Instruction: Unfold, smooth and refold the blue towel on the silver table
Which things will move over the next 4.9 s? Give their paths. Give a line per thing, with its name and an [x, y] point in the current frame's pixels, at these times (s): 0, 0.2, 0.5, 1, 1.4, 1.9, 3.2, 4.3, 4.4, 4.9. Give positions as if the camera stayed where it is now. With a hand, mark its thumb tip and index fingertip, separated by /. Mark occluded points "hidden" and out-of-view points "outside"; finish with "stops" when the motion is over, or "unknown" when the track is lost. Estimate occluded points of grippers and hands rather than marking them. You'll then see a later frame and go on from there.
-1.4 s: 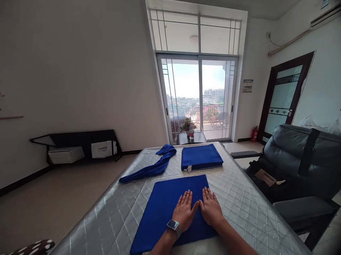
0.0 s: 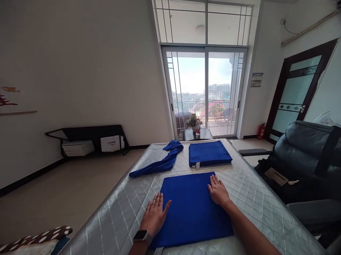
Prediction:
left hand: [168, 204]/[164, 195] [171, 203]/[166, 193] [212, 195]/[208, 185] [180, 189]/[173, 182] [173, 189]/[166, 183] [173, 189]/[165, 183] [180, 182]/[176, 176] unknown

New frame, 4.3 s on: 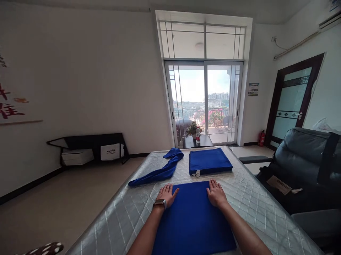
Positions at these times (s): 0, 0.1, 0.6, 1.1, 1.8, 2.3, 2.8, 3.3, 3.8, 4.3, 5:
right hand: [208, 188]/[210, 180] [208, 188]/[210, 180] [208, 189]/[210, 180] [208, 188]/[210, 180] [209, 196]/[211, 186] unknown

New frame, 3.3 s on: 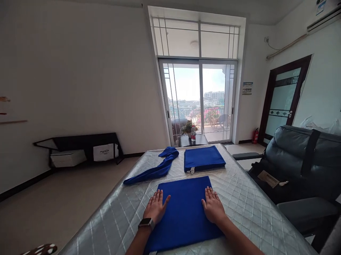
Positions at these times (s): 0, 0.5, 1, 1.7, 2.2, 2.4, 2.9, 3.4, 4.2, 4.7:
left hand: [168, 197]/[161, 191] [206, 204]/[202, 194] [163, 215]/[156, 205] [174, 216]/[170, 202] [190, 235]/[186, 215] [162, 241]/[157, 222] [162, 243]/[152, 224] [167, 236]/[158, 218] [171, 205]/[162, 197] [167, 206]/[158, 198]
right hand: [203, 200]/[206, 189] [204, 200]/[206, 190] [204, 200]/[207, 190] [206, 223]/[209, 208] [207, 224]/[210, 208] [207, 224]/[209, 208] [208, 220]/[210, 205] [205, 203]/[208, 192] [205, 203]/[208, 192] [204, 198]/[207, 189]

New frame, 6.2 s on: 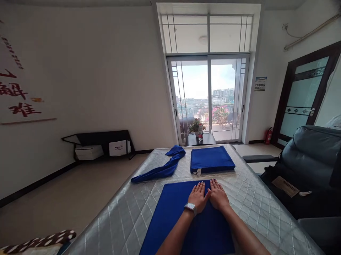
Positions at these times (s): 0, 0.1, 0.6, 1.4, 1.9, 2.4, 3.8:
left hand: [208, 191]/[205, 183] [200, 191]/[197, 183] [174, 190]/[169, 184] [197, 192]/[193, 184] [176, 192]/[171, 185] [176, 192]/[171, 185] [171, 204]/[165, 196]
right hand: [210, 190]/[211, 181] [209, 189]/[211, 180] [208, 189]/[211, 180] [208, 189]/[212, 180] [208, 189]/[211, 180] [208, 196]/[211, 186] [209, 201]/[212, 190]

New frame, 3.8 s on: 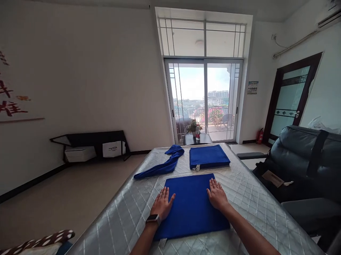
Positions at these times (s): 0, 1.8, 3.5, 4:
left hand: [174, 195]/[168, 189] [173, 206]/[166, 196] [214, 246]/[211, 218] [166, 247]/[163, 227]
right hand: [208, 190]/[210, 182] [211, 213]/[213, 200] [213, 236]/[215, 218] [213, 236]/[215, 218]

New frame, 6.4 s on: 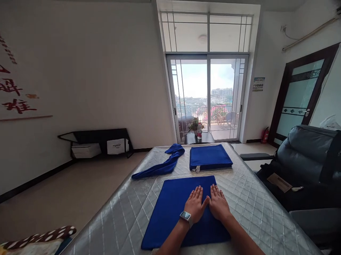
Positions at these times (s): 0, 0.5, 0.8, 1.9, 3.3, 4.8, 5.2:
left hand: [208, 198]/[204, 189] [173, 195]/[167, 189] stops
right hand: [209, 197]/[211, 187] [208, 196]/[211, 187] [207, 195]/[211, 185] [208, 185]/[210, 177] [210, 187]/[209, 178] [207, 185]/[210, 177] [207, 185]/[210, 177]

